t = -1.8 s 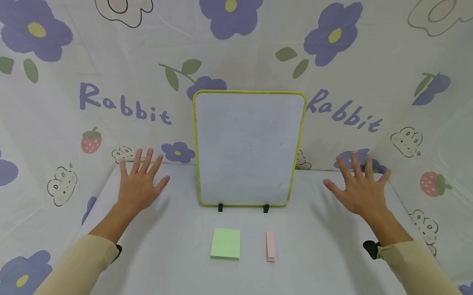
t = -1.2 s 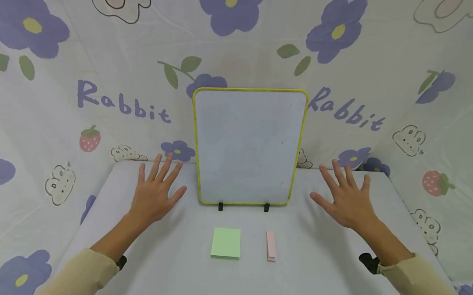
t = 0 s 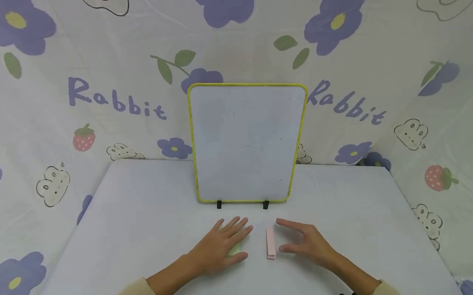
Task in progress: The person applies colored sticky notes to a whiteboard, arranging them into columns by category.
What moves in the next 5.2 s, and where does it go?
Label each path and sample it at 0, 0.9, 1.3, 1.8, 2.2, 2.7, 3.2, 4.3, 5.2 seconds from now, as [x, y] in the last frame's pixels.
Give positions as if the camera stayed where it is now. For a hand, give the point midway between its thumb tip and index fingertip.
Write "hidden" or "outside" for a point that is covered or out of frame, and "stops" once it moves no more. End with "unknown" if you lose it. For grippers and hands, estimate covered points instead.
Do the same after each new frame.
pink sticky note strip: [271, 242] [271, 242] [270, 242] [270, 238] [270, 237] [271, 237] [271, 236] [277, 183] [278, 135]
left hand: [252, 231] [264, 252] [266, 251] [268, 250] [268, 249] stops
right hand: [278, 227] [275, 233] [274, 232] [272, 234] [272, 233] [271, 229] [271, 227] [280, 187] [280, 141]

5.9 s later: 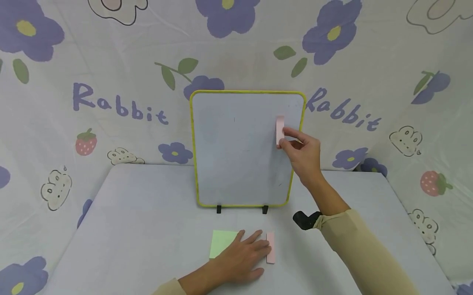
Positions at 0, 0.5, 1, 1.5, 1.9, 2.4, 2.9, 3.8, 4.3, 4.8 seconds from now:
left hand: [268, 249] [270, 245] [270, 195] [275, 137] [278, 134] [276, 135] stops

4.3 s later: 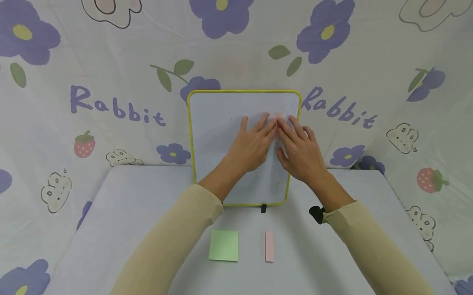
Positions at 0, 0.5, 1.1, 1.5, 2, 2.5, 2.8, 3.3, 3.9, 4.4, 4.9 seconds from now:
right hand: [279, 139] [281, 142] [282, 184] [276, 209] [273, 229] [274, 235] [272, 241] stops

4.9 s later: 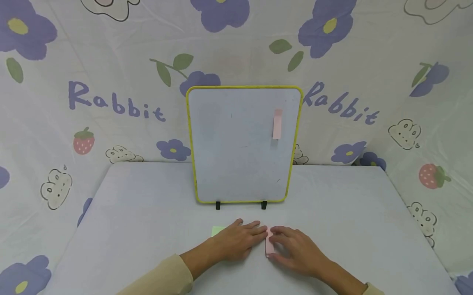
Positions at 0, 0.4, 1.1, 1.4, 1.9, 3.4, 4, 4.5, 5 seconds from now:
pink sticky note strip: [269, 242] [269, 238] [270, 234] [269, 231] [271, 228] [278, 171] [277, 161] stops
right hand: [270, 238] [271, 237] [272, 226] [271, 224] [273, 218] [282, 171] [280, 161] stops

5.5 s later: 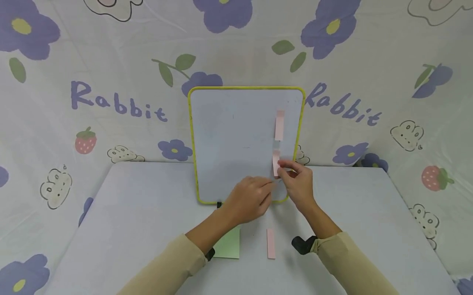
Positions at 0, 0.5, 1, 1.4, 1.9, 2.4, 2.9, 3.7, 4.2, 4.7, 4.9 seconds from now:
left hand: [274, 187] [277, 166] [273, 165] [273, 165] [272, 165] [273, 165] [274, 166] [273, 167] [272, 169] [249, 182] [236, 195]
right hand: [279, 165] [278, 162] [279, 164] [280, 163] [279, 165] [280, 164] [280, 165] [280, 167] [279, 169] [280, 178] [278, 187]

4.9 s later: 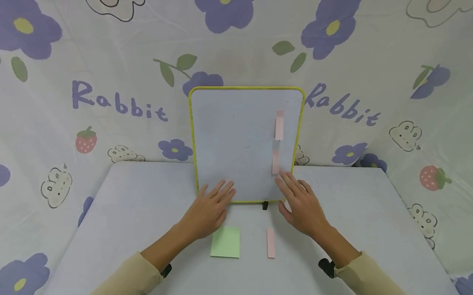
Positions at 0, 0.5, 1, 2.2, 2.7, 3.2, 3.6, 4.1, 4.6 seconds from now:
green square sticky note: [225, 242] [225, 242] [225, 242] [224, 240] [224, 238] [224, 235] stops
left hand: [236, 195] [217, 224] [220, 232] [219, 231] [218, 231] [215, 234] [212, 235] [214, 237] [216, 236]
right hand: [278, 187] [256, 214] [242, 232] [239, 240] [240, 237] [240, 230] [240, 225] [239, 224] [237, 221]

